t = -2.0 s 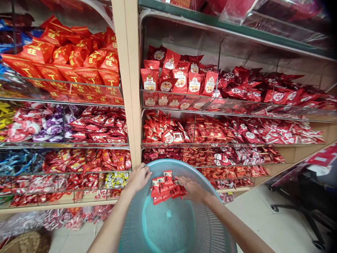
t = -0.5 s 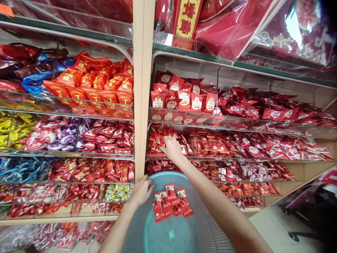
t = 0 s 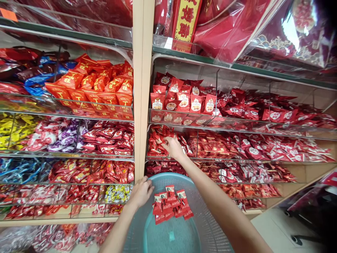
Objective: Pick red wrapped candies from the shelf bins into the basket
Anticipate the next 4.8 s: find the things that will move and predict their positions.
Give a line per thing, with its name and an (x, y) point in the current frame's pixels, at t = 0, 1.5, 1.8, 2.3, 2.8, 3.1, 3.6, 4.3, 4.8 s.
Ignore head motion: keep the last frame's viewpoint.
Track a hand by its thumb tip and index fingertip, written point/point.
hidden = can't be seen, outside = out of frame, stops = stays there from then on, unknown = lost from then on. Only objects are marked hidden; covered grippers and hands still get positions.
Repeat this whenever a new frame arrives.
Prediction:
red wrapped candy: (165, 142) (178, 160) (178, 182) (173, 189) (181, 194) stops
red wrapped candy: hidden hidden hidden hidden hidden hidden hidden (163, 145) (169, 167)
right hand: (162, 144)/(163, 141) (179, 163)/(180, 162) (177, 185)/(179, 184) (176, 192)/(175, 189) (184, 193)/(179, 186) (180, 193)/(177, 188) (179, 192)/(177, 187) (162, 146)/(163, 147) (172, 164)/(172, 166)

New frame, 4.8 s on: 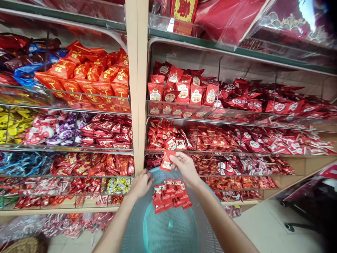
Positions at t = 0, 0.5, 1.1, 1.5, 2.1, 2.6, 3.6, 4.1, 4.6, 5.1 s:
red wrapped candy: (168, 160) (165, 181) (162, 189) (161, 189) (161, 189) (161, 189) hidden hidden hidden hidden
red wrapped candy: hidden hidden hidden hidden hidden (165, 137) (168, 176) (173, 181) stops
right hand: (170, 157)/(171, 159) (172, 190)/(167, 193) (165, 196)/(161, 196) (164, 188)/(164, 188) (166, 140)/(166, 141) (167, 139)/(166, 141) (178, 188)/(169, 181) (182, 187)/(177, 191) (183, 188)/(176, 188) (156, 141)/(157, 137)

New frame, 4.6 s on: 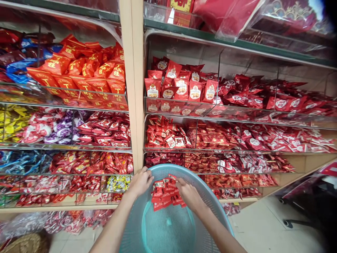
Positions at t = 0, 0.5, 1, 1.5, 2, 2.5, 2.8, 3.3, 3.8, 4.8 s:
red wrapped candy: hidden hidden (159, 128) (165, 184) (166, 188) (162, 182) (157, 182) (155, 184) (154, 185) (157, 187)
right hand: (182, 186)/(174, 186) (155, 139)/(155, 134) (155, 132)/(156, 130) (165, 182)/(161, 181) (166, 185)/(162, 184) (167, 186)/(172, 184) (159, 187)/(164, 186) (161, 184)/(161, 191) (160, 188)/(160, 194) (165, 187)/(165, 192)

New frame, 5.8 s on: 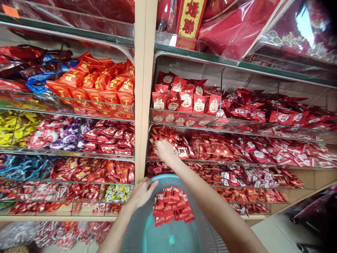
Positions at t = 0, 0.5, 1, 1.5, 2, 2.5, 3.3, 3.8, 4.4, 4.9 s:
red wrapped candy: hidden (166, 146) (164, 194) (163, 189) (164, 186) (180, 182) (181, 193) stops
left hand: (157, 182)/(155, 189) (156, 182)/(155, 188) (151, 190)/(157, 187) (156, 185)/(155, 190) (157, 184)/(156, 188) (158, 185)/(156, 182) (159, 186)/(156, 184) (160, 186)/(156, 187) stops
right hand: (155, 149)/(156, 147) (167, 143)/(167, 146) (168, 188)/(169, 193) (169, 183)/(170, 187) (164, 186)/(165, 186) (183, 182)/(181, 183) (183, 189)/(181, 186) (184, 189)/(184, 183) (160, 153)/(162, 154) (160, 143)/(156, 138)

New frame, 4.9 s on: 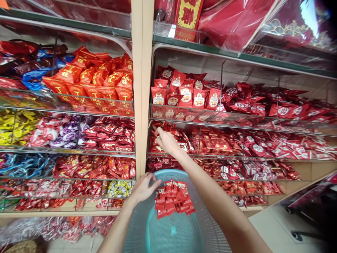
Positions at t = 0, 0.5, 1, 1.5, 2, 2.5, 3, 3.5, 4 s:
red wrapped candy: (156, 133) (171, 159) (178, 180) (176, 182) (177, 186) stops
red wrapped candy: hidden hidden hidden hidden hidden hidden hidden (164, 140) (171, 153)
right hand: (160, 139)/(156, 134) (176, 163)/(172, 158) (179, 174)/(180, 177) (177, 176)/(177, 179) (176, 177)/(177, 176) (179, 199)/(174, 182) (172, 182)/(169, 170) (164, 143)/(164, 145) (175, 153)/(176, 156)

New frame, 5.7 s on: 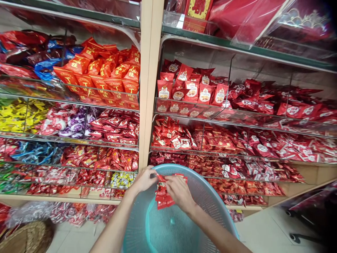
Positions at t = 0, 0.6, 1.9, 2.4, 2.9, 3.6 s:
red wrapped candy: (161, 179) (147, 213) (153, 203) stops
red wrapped candy: hidden hidden hidden hidden (161, 139) (175, 167)
right hand: (169, 185)/(165, 185) (150, 222)/(151, 224) (147, 216)/(152, 211) (166, 141)/(159, 141) (163, 142)/(157, 137) (175, 161)/(170, 162)

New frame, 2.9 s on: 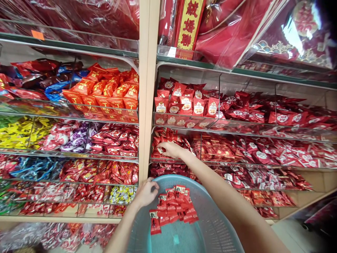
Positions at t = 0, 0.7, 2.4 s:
red wrapped candy: (161, 150) (176, 178) hidden
right hand: (163, 152)/(157, 148) (175, 173)/(170, 173) unknown

